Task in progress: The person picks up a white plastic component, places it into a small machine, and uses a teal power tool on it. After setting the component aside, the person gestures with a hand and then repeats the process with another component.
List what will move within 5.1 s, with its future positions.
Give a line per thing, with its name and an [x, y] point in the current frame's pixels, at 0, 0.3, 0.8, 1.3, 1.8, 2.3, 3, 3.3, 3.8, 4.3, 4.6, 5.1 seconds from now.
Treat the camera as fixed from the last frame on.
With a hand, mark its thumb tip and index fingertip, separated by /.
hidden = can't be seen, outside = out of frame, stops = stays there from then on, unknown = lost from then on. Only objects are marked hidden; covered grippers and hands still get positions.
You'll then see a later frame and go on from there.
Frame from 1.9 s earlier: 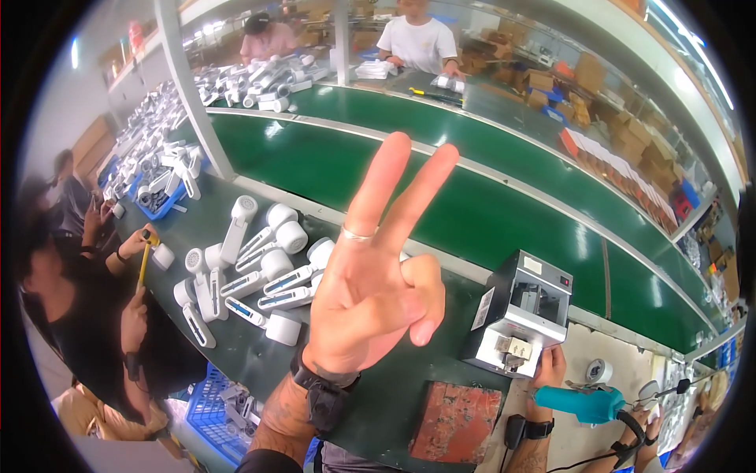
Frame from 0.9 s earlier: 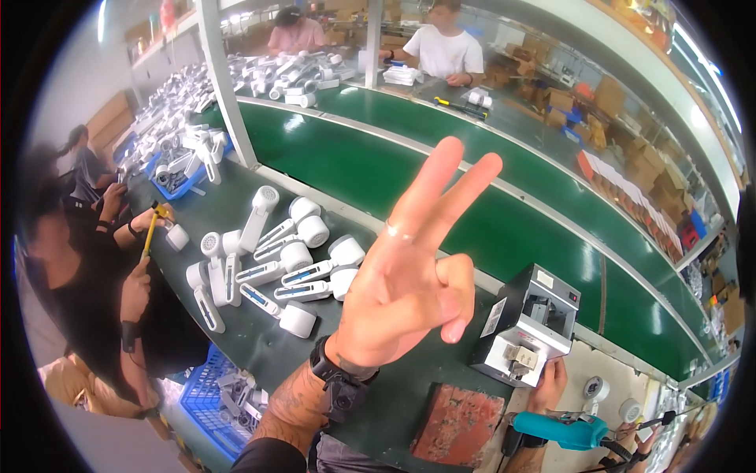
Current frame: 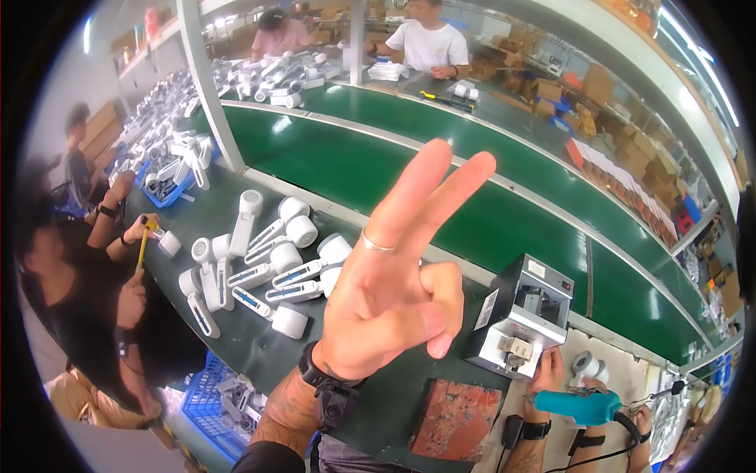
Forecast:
left hand: [441, 314]/[412, 139] [440, 311]/[404, 136] [435, 305]/[416, 138] [444, 331]/[427, 140] [468, 317]/[476, 319] [463, 335]/[472, 334] [473, 337]/[471, 334] [470, 340]/[471, 331] stops

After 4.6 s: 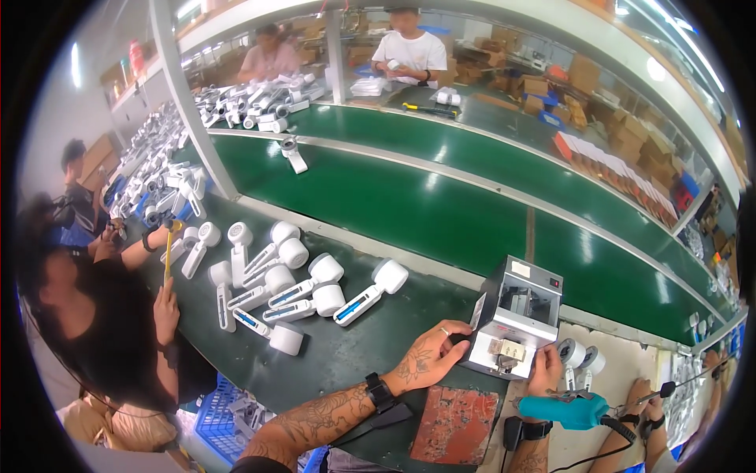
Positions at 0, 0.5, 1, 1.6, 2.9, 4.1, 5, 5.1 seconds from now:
teal electric screwdriver: [563, 410] [563, 410] [563, 410] [563, 410] [563, 410] [563, 410] [585, 468] [595, 470]
left hand: [463, 344]/[467, 331] [462, 344]/[466, 332] [461, 346]/[465, 334] [462, 345]/[465, 332] [463, 346]/[466, 332] [456, 346]/[462, 332] [572, 384]/[562, 378] [578, 381]/[562, 367]

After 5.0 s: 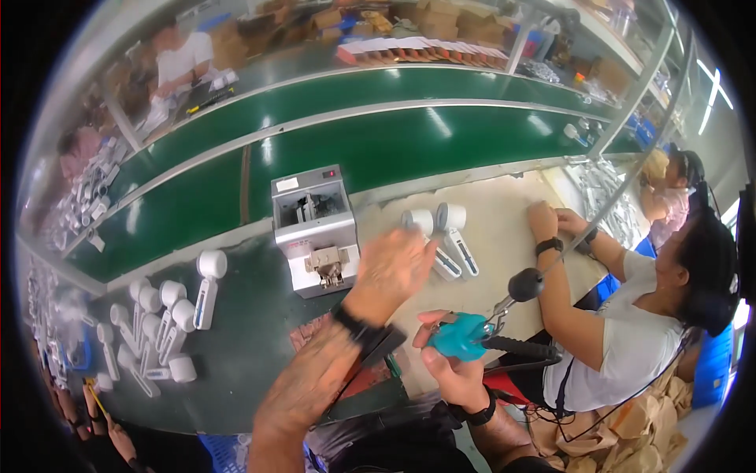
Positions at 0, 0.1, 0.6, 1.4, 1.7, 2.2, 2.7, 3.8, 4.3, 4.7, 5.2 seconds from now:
teal electric screwdriver: [461, 337] [471, 336] [468, 311] [277, 299] [276, 295] [281, 294] [280, 266] [301, 270] [298, 253] [299, 237] [290, 297]
white plastic handheld fan: [430, 240] [425, 240] [424, 276] [365, 332] [364, 332] [362, 334] [367, 319] [362, 323] stops
left hand: [423, 251]/[407, 251] [442, 243]/[418, 240] [408, 293]/[399, 279] [360, 341]/[353, 321] [361, 341]/[350, 325] [357, 342]/[346, 332] [354, 331]/[349, 308] [353, 336]/[345, 306] stops
right hand: [416, 355]/[417, 319] [431, 354]/[434, 316] [448, 331]/[444, 297] [365, 322]/[357, 288] [357, 319]/[351, 284] [350, 319]/[343, 280] [352, 264]/[345, 251] [345, 279]/[347, 270] [334, 258]/[334, 257] [314, 243]/[321, 241] [355, 309]/[357, 285]

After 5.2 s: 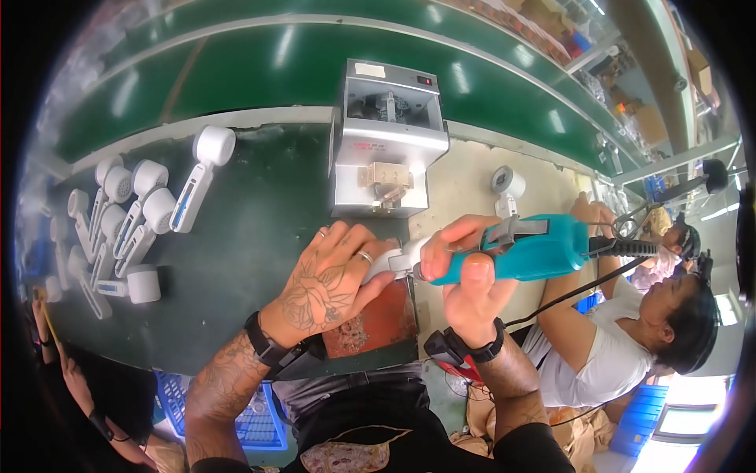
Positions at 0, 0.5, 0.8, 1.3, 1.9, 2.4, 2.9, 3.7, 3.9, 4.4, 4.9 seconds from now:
teal electric screwdriver: [520, 251] [509, 242] [588, 367] [597, 340] [600, 328] [610, 213] [479, 143] [478, 196] [494, 181] [498, 174] [507, 251]
white plastic handheld fan: [395, 263] [384, 261] [399, 286] [206, 194] [205, 209] stops
white plastic handheld fan: [508, 195] [508, 195] [508, 195] [508, 195] [524, 226] [418, 280] [391, 266] stops
left hand: [384, 278]/[388, 246] [382, 275]/[391, 243] [367, 308]/[383, 282] [300, 230]/[280, 204] [498, 233]/[490, 215] [397, 285]/[400, 260] [389, 283]/[389, 248] [395, 285]/[387, 252] [390, 281]/[387, 248] stops
right hand: [476, 266]/[447, 228] [429, 257]/[429, 241] [537, 307]/[488, 288] [542, 369]/[518, 320] [542, 354]/[516, 310] [519, 211]/[466, 174] [434, 168]/[413, 162] [448, 228]/[430, 217] [449, 202]/[428, 195] [450, 176]/[426, 173] [462, 260]/[439, 230]

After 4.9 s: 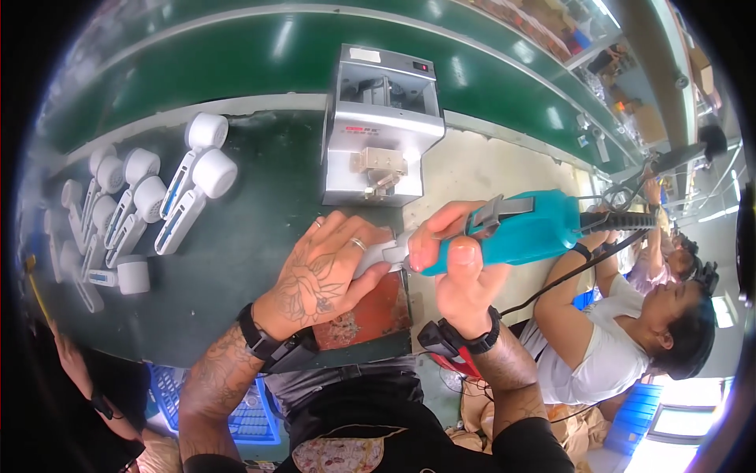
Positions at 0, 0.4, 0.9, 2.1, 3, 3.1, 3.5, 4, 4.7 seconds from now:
teal electric screwdriver: [510, 232] [504, 247] [623, 288] [519, 208] stops
white plastic handheld fan: [385, 254] [397, 260] [269, 235] [215, 222] stops
left hand: [378, 271]/[383, 241] [387, 274]/[391, 239] [267, 268]/[253, 237] [315, 167]/[323, 156] [327, 177]/[324, 157] stops
right hand: [459, 249]/[434, 218] [454, 250]/[439, 232] [561, 249]/[554, 212] [495, 148]/[470, 145] [437, 147]/[425, 150] [437, 148]/[425, 151] [437, 151]/[426, 151] [437, 149]/[424, 149] [436, 154]/[427, 154]

